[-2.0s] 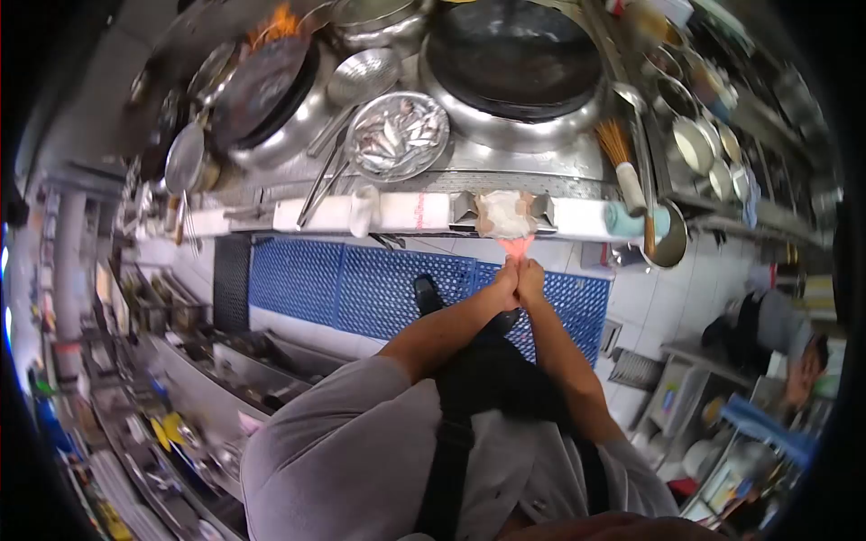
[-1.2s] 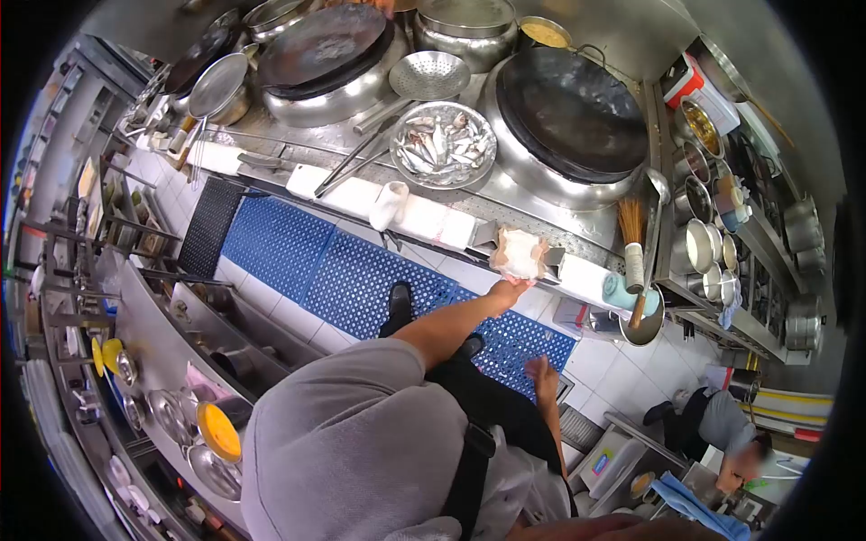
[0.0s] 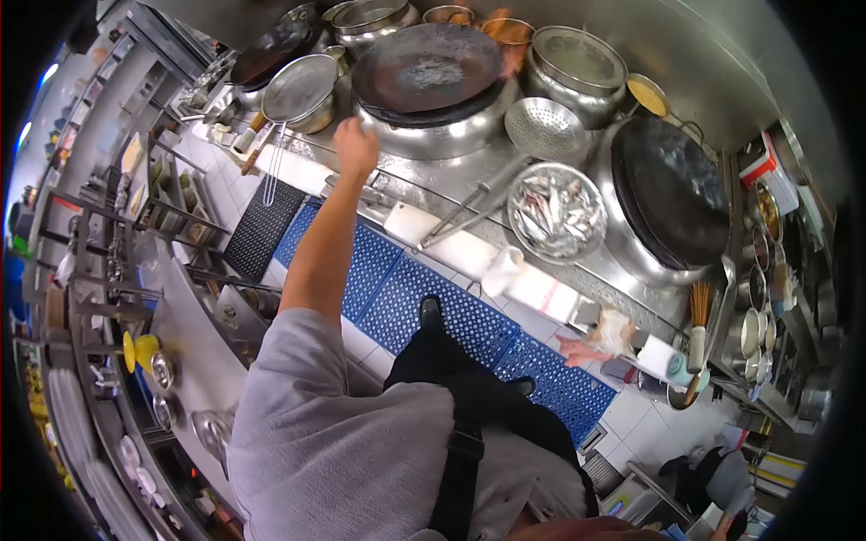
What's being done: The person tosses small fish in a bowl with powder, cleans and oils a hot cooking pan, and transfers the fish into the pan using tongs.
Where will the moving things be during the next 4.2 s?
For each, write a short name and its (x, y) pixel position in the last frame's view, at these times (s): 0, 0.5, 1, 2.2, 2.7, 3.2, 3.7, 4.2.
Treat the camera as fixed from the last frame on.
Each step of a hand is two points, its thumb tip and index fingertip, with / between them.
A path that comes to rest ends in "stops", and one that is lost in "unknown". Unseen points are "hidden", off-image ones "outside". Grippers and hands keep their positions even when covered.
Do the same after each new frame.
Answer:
long steel ladle with wooden grip: (717, 322) (717, 322) (717, 322) (712, 323) (724, 313) (645, 153) (559, 31) (338, 68)
fine mesh strainer with wire handle: (298, 89) (298, 89) (298, 89) (298, 89) (298, 89) (298, 89) (287, 88) (398, 64)
left hand: (371, 126)/(360, 118) (398, 109)/(390, 116) (392, 108)/(384, 114) (383, 220)/(385, 217) (340, 200)/(338, 197) (277, 184)/(244, 173) (260, 160)/(262, 156) (378, 140)/(374, 135)
right hand: (536, 429)/(540, 426) (509, 393)/(512, 386) (502, 379)/(506, 379) (691, 385)/(699, 390) (711, 367)/(713, 366) (609, 225)/(614, 224) (516, 52)/(511, 56) (313, 95)/(329, 80)

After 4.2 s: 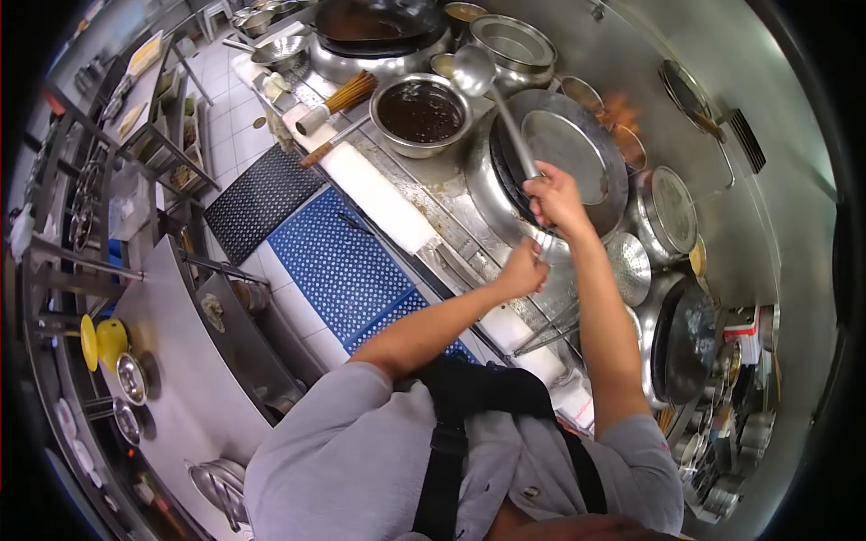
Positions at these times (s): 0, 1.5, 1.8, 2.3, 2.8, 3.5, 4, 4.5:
long steel ladle with wooden grip: (506, 119) (598, 203) (595, 155) (451, 135) (483, 138) (605, 198) (481, 142) (441, 150)
left hand: (549, 265)/(540, 250) (359, 424)/(361, 427) (355, 396)/(358, 398) (336, 373)/(339, 373) (401, 324)/(400, 323) (541, 213)/(540, 207) (431, 303)/(431, 294) (335, 413)/(334, 411)
right hand: (527, 185)/(535, 166) (620, 263)/(617, 255) (614, 247)/(625, 219) (465, 188)/(465, 183) (524, 178)/(517, 185) (618, 271)/(620, 255) (504, 208)/(508, 180) (462, 173)/(463, 177)

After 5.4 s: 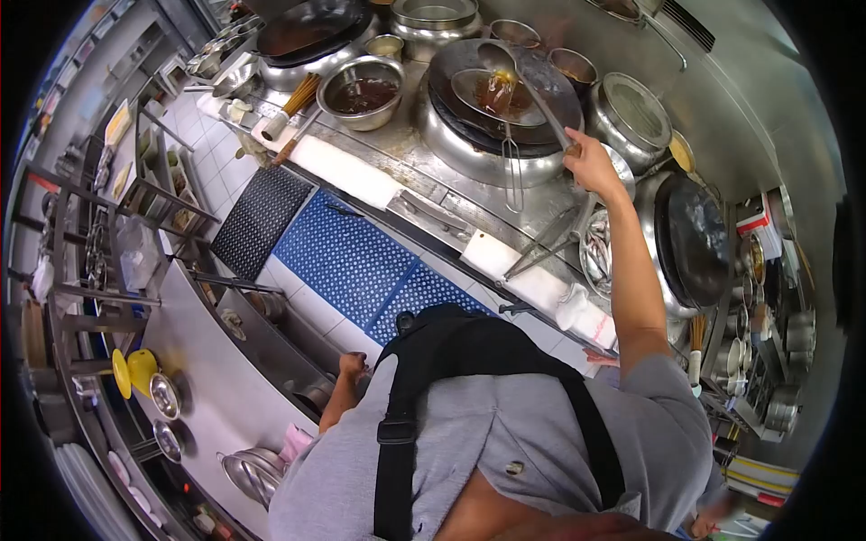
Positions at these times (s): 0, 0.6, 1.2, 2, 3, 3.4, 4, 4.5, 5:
long steel ladle with wooden grip: (532, 95) (382, 96) (428, 86) (602, 104) (572, 132) (626, 126) (749, 276) (720, 334) (719, 342)
fine mesh strainer with wire handle: (499, 97) (499, 97) (499, 97) (506, 90) (360, 89) (364, 77) stops
left hand: (366, 353)/(367, 354) (356, 368)/(360, 368) (357, 360)/(362, 368) (517, 149)/(519, 150) (361, 191)/(363, 192) (329, 223)/(345, 225) (422, 393)/(420, 383) (436, 323)/(436, 323) (532, 277)/(524, 263)
right hand: (568, 156)/(565, 129) (405, 125)/(404, 115) (465, 109)/(463, 114) (612, 186)/(616, 157) (571, 201)/(581, 178) (618, 193)/(628, 172) (735, 308)/(744, 296) (704, 377)/(715, 363) (648, 329)/(645, 313)

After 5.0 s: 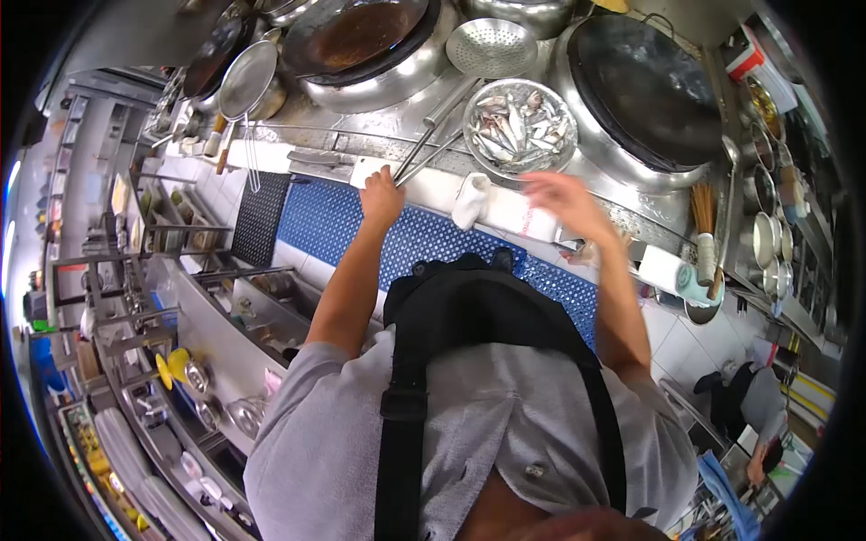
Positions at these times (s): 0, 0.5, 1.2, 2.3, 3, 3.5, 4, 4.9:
long metal tongs: (426, 146) (380, 149) (538, 88) (545, 150) (551, 110) (443, 27) (343, 0) (485, 29)
small silver fish: hidden hidden hidden (515, 139) (493, 82) (378, 28) (316, 18) (341, 26)
left hand: (400, 181)/(386, 170) (366, 210)/(374, 211) (385, 137)/(401, 144) (408, 125)/(406, 124) (371, 323)/(366, 323) (358, 274)/(360, 278) (380, 327)/(379, 329) (362, 301)/(360, 299)
right hand: (534, 200)/(525, 179) (364, 183)/(365, 186) (557, 113)/(541, 136) (585, 173)/(594, 160) (602, 133)/(607, 112) (497, 34)/(501, 11) outside (530, 27)/(530, 13)

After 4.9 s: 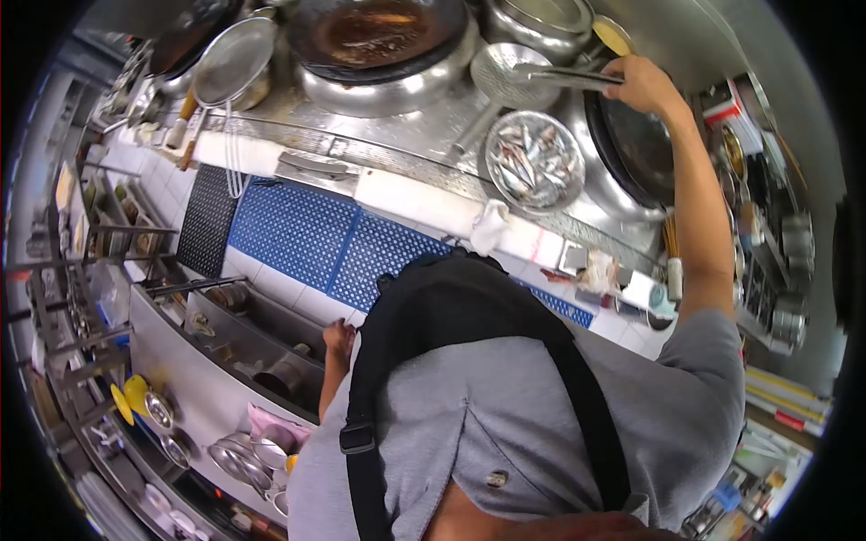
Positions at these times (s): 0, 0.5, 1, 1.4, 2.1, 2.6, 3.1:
long metal tongs: (568, 77) (569, 166) (590, 118) (575, 134) (580, 120) (412, 8) (533, 44)
small silver fish: hidden hidden (530, 105) (521, 130) (519, 114) (368, 18) (382, 24)
left hand: (348, 322)/(344, 320) (345, 298)/(346, 304) (351, 305)/(355, 308) (358, 321)/(357, 319) (346, 302)/(347, 304) (363, 346)/(359, 347) (365, 348)/(360, 348)
right hand: (610, 90)/(608, 74) (609, 178)/(610, 167) (649, 135)/(645, 118) (619, 146)/(617, 130) (628, 132)/(623, 115) outside (580, 55)/(582, 41)

